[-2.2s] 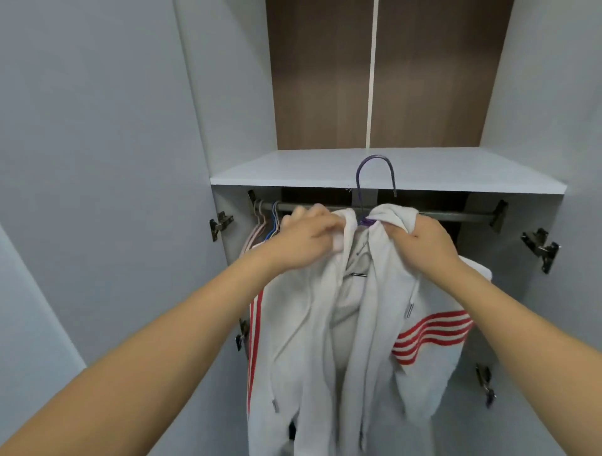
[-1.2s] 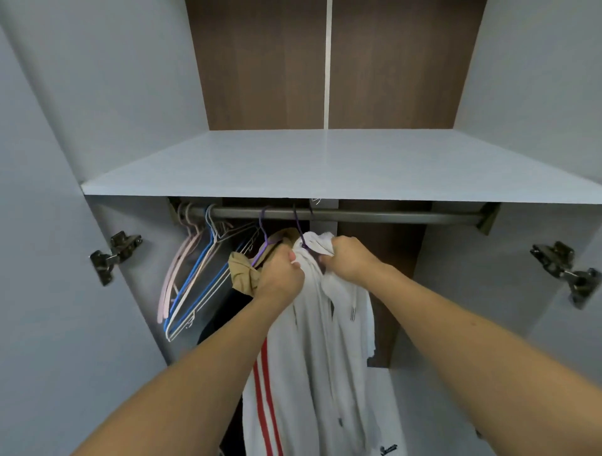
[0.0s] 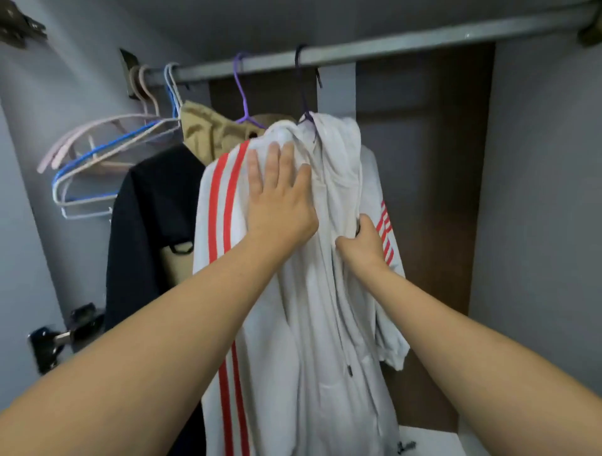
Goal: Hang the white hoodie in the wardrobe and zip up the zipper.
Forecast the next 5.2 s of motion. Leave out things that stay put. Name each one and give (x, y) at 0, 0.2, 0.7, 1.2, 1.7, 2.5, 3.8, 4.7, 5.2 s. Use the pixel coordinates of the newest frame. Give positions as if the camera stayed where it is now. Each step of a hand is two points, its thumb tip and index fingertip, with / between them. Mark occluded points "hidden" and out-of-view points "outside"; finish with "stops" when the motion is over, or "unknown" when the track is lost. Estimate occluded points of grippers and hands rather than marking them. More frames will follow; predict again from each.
white hoodie with red stripes: (310, 296) (300, 311) (294, 306) (292, 335) (294, 353) (295, 376) (295, 421) (297, 425) (296, 417)
left hand: (306, 200)/(304, 162) (317, 275)/(312, 234) (330, 447)/(328, 421) outside outside outside outside outside outside
right hand: (341, 237)/(345, 224) (345, 278)/(343, 266) (369, 393)/(366, 396) (389, 454)/outside outside outside outside outside outside

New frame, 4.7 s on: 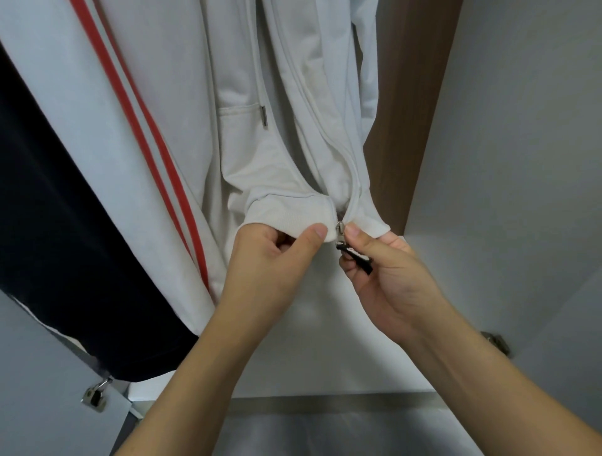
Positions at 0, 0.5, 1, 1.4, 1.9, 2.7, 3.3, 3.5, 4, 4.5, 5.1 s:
white hoodie with red stripes: (235, 103) (233, 103) (232, 100) (232, 89) (228, 91) (231, 97) (233, 101) (235, 98) (231, 75) outside outside
left hand: (319, 228)/(311, 261) (321, 230)/(322, 232) (325, 257)/(296, 282) (334, 253)/(314, 246) (301, 233)/(307, 242) (290, 225)/(297, 235) (299, 215)/(306, 224) (284, 211)/(290, 221) (321, 199)/(324, 206) (336, 39)/(337, 50) outside
right hand: (344, 226)/(339, 219) (341, 224)/(346, 227) (341, 222)/(353, 233) (346, 217)/(352, 231) (326, 255)/(326, 256) (324, 255)/(344, 275) (338, 242)/(344, 264) (342, 251)/(355, 269) (328, 243)/(333, 227) (310, 155)/(323, 173) (289, 69)/(331, 69)

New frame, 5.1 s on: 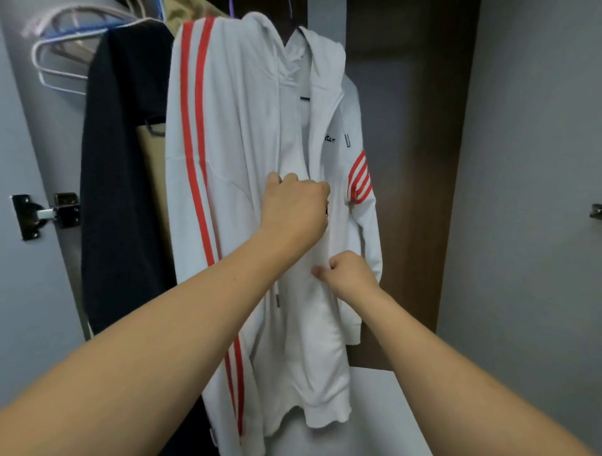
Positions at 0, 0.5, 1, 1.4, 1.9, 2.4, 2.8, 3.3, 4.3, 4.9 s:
white hoodie with red stripes: (282, 226) (280, 227) (281, 226) (282, 221) (284, 217) (283, 213) (285, 206) (284, 209) (294, 213) (294, 213)
left hand: (313, 196)/(315, 203) (309, 179)/(309, 184) (304, 154)/(303, 160) (308, 135)/(310, 143) (316, 128)/(314, 132) (310, 111)/(311, 116) (300, 72)/(304, 77) (288, 42)/(291, 50) (331, 106)/(327, 88) outside
right hand: (313, 268)/(337, 275) (308, 232)/(332, 249) (309, 206)/(323, 225) (310, 194)/(321, 211) (312, 171)/(336, 187) (308, 158)/(323, 175) (308, 151)/(324, 163) (307, 153)/(324, 163) (340, 134)/(362, 97) outside

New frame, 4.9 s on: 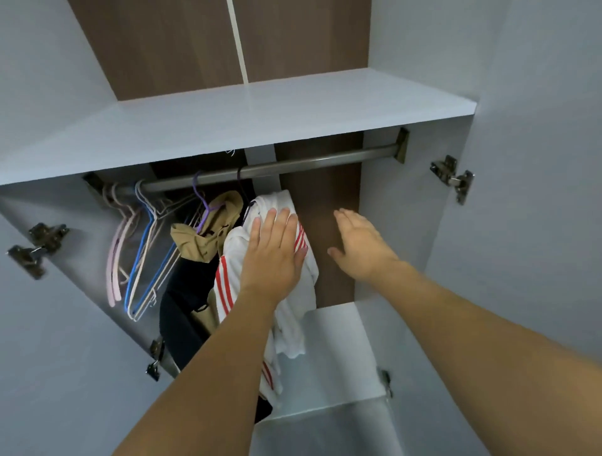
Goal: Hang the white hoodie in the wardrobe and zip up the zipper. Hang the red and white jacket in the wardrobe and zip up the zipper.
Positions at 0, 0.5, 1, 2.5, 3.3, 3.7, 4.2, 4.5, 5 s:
left hand: (301, 246)/(290, 216) (362, 328)/(354, 288) outside unknown
right hand: (329, 246)/(337, 204) (425, 354)/(440, 306) outside unknown

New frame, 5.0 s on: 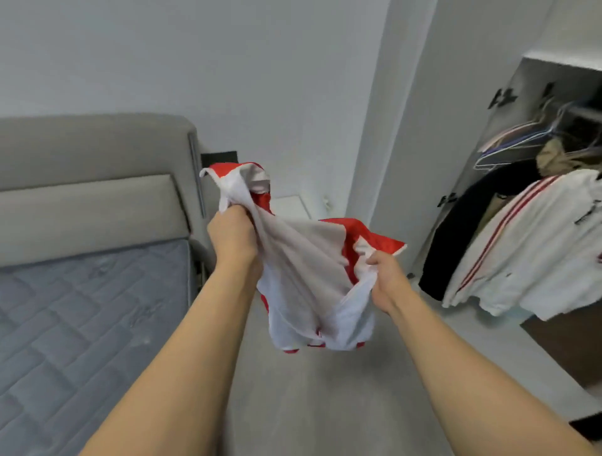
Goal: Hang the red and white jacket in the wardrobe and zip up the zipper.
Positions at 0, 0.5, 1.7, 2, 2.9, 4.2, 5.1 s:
red and white jacket: (306, 273) (443, 259) (578, 237) (576, 237) (564, 275) outside (573, 231)
peach wire hanger: (552, 133) (552, 133) (555, 119) (554, 123) (581, 86) outside outside
left hand: (244, 216)/(255, 200) (444, 153)/(451, 156) (527, 140)/(527, 137) (526, 142)/(525, 144) (540, 115)/(528, 119) outside (599, 82)/(600, 94)
right hand: (362, 261)/(353, 252) (579, 178)/(547, 196) outside outside outside outside outside

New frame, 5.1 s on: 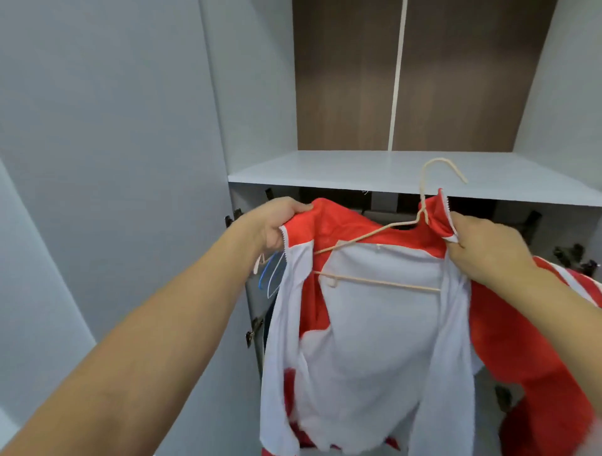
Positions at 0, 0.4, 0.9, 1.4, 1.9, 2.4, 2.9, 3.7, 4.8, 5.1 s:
red and white jacket: (376, 329) (366, 314) (374, 338) (384, 304) (376, 312) (370, 320) (361, 323) (356, 333) (361, 364) (357, 373)
peach wire hanger: (416, 226) (393, 210) (385, 254) (395, 222) (391, 238) hidden hidden hidden hidden hidden
left hand: (311, 211)/(320, 223) (374, 179)/(369, 193) (364, 270)/(368, 268) (388, 229)/(385, 226) (378, 247)/(376, 243) (381, 314)/(381, 291) (369, 386)/(366, 372) (361, 396)/(356, 397) (374, 418)/(374, 414) (372, 411)/(366, 418)
right hand: (447, 236)/(449, 230) (409, 223)/(403, 226) (407, 259)/(406, 267) (408, 246)/(404, 242) (397, 272)/(401, 267) (400, 324)/(401, 321) (402, 372)/(405, 370) (380, 386)/(392, 380) (398, 428)/(400, 427) (383, 427)/(382, 425)

